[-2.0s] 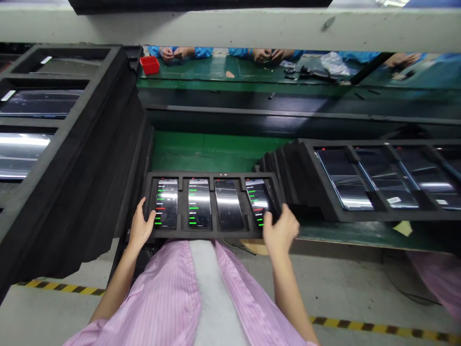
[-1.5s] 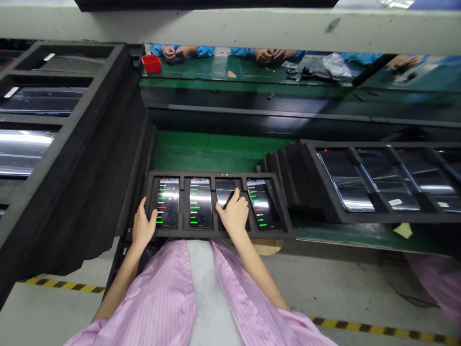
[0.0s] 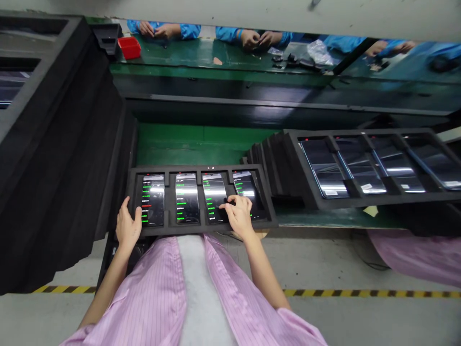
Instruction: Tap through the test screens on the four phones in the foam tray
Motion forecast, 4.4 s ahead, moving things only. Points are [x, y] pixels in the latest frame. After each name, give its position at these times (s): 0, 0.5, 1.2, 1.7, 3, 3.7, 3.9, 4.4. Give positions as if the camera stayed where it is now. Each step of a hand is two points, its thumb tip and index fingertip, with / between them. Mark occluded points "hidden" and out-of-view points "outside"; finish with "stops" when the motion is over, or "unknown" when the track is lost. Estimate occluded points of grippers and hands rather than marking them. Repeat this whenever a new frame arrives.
left hand: [138, 207]/[127, 197] [138, 207]/[127, 197] [138, 207]/[127, 197] [137, 207]/[128, 197] [143, 202]/[126, 183] [145, 200]/[128, 183] [146, 207]/[130, 183] [145, 203]/[129, 184]
right hand: [227, 204]/[219, 207] [226, 204]/[219, 198] [228, 203]/[218, 203] [228, 205]/[222, 212] [192, 207]/[189, 204] [192, 207]/[189, 203] [191, 208]/[190, 208] [193, 206]/[191, 202]

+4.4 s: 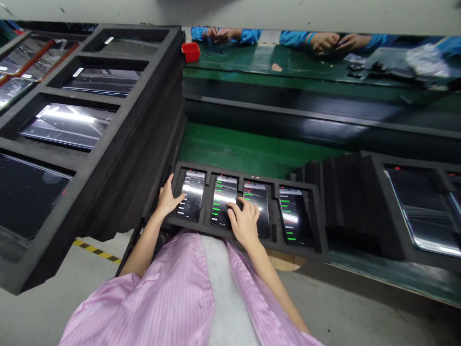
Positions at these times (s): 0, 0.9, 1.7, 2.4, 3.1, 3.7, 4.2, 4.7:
right hand: [230, 210]/[227, 206] [228, 213]/[222, 209] [280, 227]/[270, 215] [307, 209]/[300, 202] [307, 208]/[297, 202] [306, 228]/[294, 220] [312, 230]/[304, 217] [319, 232]/[308, 218]

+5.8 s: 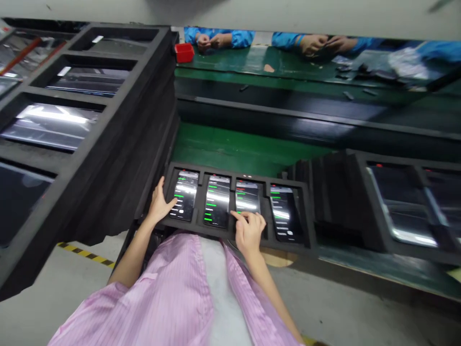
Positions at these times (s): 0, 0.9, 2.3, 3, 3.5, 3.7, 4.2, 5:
left hand: [173, 198]/[160, 177] [172, 178]/[169, 165] [183, 163]/[183, 157] [196, 160]/[191, 152] [183, 169]/[180, 158] [170, 185]/[163, 170] [170, 206]/[162, 181] [178, 201]/[172, 190]
right hand: [237, 222]/[227, 213] [296, 229]/[288, 219] [303, 230]/[291, 218] [304, 230]/[291, 218] [306, 231]/[292, 219] [309, 235]/[290, 225] [301, 239]/[283, 234] [301, 236]/[283, 229]

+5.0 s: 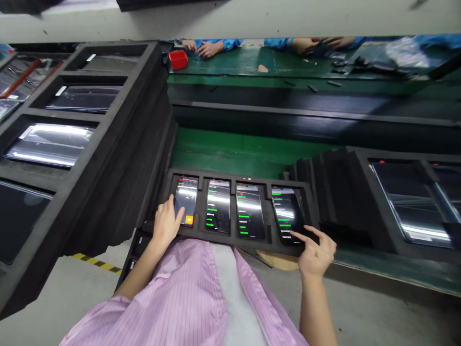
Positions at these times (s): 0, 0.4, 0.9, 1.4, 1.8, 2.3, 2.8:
left hand: [181, 208]/[175, 196] [171, 197]/[173, 192] [179, 218]/[178, 192] [167, 214]/[170, 200] [170, 222]/[175, 213] [169, 222]/[173, 211] [168, 220]/[168, 207]
right hand: [310, 241]/[291, 234] [310, 241]/[292, 231] [310, 241]/[293, 230] [308, 242]/[288, 230] [271, 235]/[259, 227] [291, 239]/[275, 229] [304, 240]/[288, 231]

